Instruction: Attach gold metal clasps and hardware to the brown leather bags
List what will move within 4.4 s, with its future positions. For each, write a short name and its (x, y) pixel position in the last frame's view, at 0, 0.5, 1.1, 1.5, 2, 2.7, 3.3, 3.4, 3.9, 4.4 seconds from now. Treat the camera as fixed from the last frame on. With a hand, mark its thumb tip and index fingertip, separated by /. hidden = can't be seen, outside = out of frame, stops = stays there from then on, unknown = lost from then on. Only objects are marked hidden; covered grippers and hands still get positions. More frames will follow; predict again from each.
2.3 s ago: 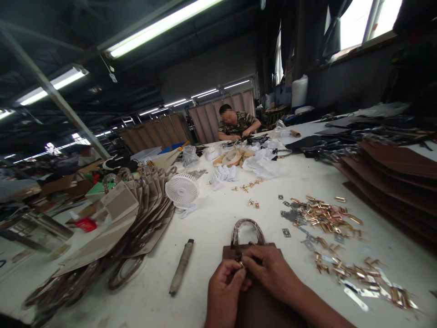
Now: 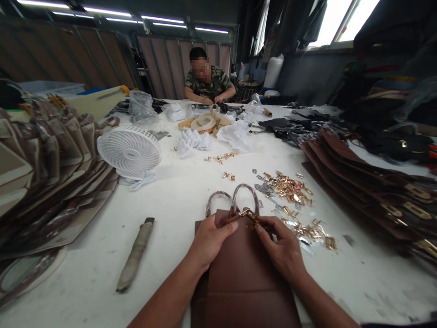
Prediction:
brown leather bag panel with handle and beige backing: (247, 269) (241, 266) (240, 266) (241, 267) (236, 251) (239, 274) (241, 275) (241, 275) (242, 277) (245, 268)
gold metal clasp: (256, 224) (247, 223) (241, 222) (243, 224) (240, 223) (243, 223) (244, 225) (244, 225) (245, 224) (246, 220)
left hand: (239, 224)/(236, 217) (235, 221)/(237, 215) (233, 221)/(234, 217) (233, 221)/(234, 218) (230, 218)/(232, 212) (232, 223)/(232, 215) (233, 223)/(233, 215) (233, 222)/(233, 215) stops
right hand: (259, 226)/(257, 221) (254, 225)/(248, 220) (246, 225)/(236, 222) (248, 225)/(237, 222) (245, 227)/(232, 222) (245, 225)/(241, 228) (248, 229)/(246, 228) stops

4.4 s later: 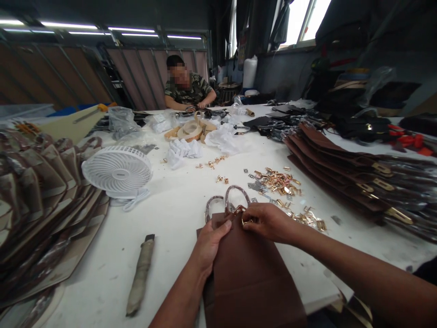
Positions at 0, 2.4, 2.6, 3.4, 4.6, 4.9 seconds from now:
brown leather bag panel with handle and beige backing: (249, 266) (242, 250) (248, 283) (251, 268) (249, 252) (229, 210)
left hand: (234, 223)/(232, 215) (235, 241)/(234, 227) (232, 240)/(233, 229) (234, 226)/(230, 217) (236, 222)/(229, 215) unknown

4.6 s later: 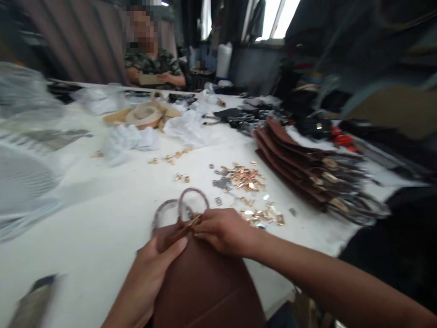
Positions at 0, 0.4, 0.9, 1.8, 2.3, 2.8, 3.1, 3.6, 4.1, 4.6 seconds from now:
brown leather bag panel with handle and beige backing: (203, 278) (184, 221) (198, 240) (214, 323) (216, 311) (214, 321) (213, 314) (217, 321) outside outside
gold metal clasp: hidden hidden hidden (209, 254) (199, 258) (194, 267) (197, 260) (201, 267) (197, 291) hidden
small gold metal strap loop: hidden hidden hidden hidden hidden (259, 226) (293, 208) (286, 226) (254, 277) (164, 307)
right hand: (200, 237)/(196, 243) (199, 236)/(198, 228) (202, 263)/(200, 243) (216, 276)/(214, 280) (264, 242)/(260, 237) (257, 232)/(257, 232) (293, 212)/(286, 209) (288, 230)/(285, 226) (255, 301)/(249, 277) (170, 321)/(167, 303)

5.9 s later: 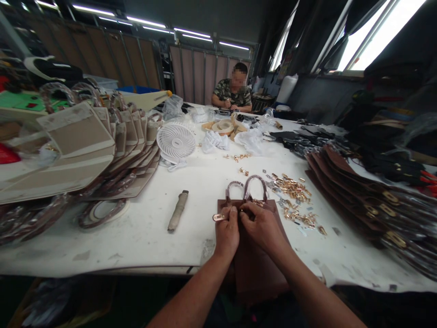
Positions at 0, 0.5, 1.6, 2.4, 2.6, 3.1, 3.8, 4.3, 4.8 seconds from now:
brown leather bag panel with handle and beige backing: (254, 255) (258, 252) (269, 243) (270, 256) (262, 250) (271, 249) (265, 250) (268, 254) (277, 277)
small gold metal strap loop: hidden hidden (345, 231) (267, 215) (264, 215) (271, 214) (280, 213) (283, 214) (297, 236)
left hand: (234, 208)/(240, 212) (236, 207)/(242, 205) (245, 203)/(240, 203) (261, 209)/(265, 203) (257, 208)/(260, 209) (277, 204)/(277, 202) (272, 215)/(267, 207) (270, 219)/(267, 205) (281, 236)/(279, 225)
right hand: (244, 213)/(239, 211) (243, 208)/(241, 204) (336, 229)/(333, 230) (272, 227)/(264, 223) (266, 224)/(262, 216) (274, 220)/(269, 215) (287, 211)/(280, 204) (287, 219)/(281, 215) (303, 242)/(295, 243)

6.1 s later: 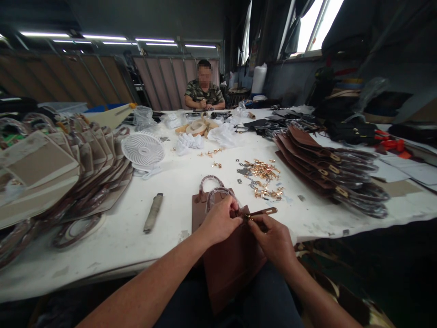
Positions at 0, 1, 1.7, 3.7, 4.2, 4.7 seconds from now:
brown leather bag panel with handle and beige backing: (232, 253) (236, 255) (235, 253) outside (24, 187) hidden
left hand: (239, 220)/(235, 212) (242, 219)/(238, 213) (245, 219)/(243, 216) outside (12, 165)/(10, 170) unknown
right hand: (252, 220)/(248, 220) (255, 222)/(248, 215) (255, 220)/(250, 212) (189, 203)/(194, 202) unknown

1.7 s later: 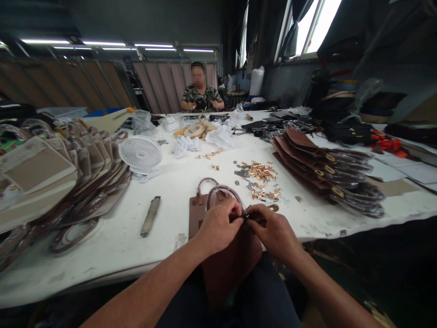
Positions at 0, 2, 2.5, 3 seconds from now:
brown leather bag panel with handle and beige backing: (231, 255) outside (21, 193) hidden
left hand: (240, 221)/(238, 218) outside (10, 172)/(8, 177) unknown
right hand: (251, 222)/(245, 214) (185, 205)/(191, 205) unknown

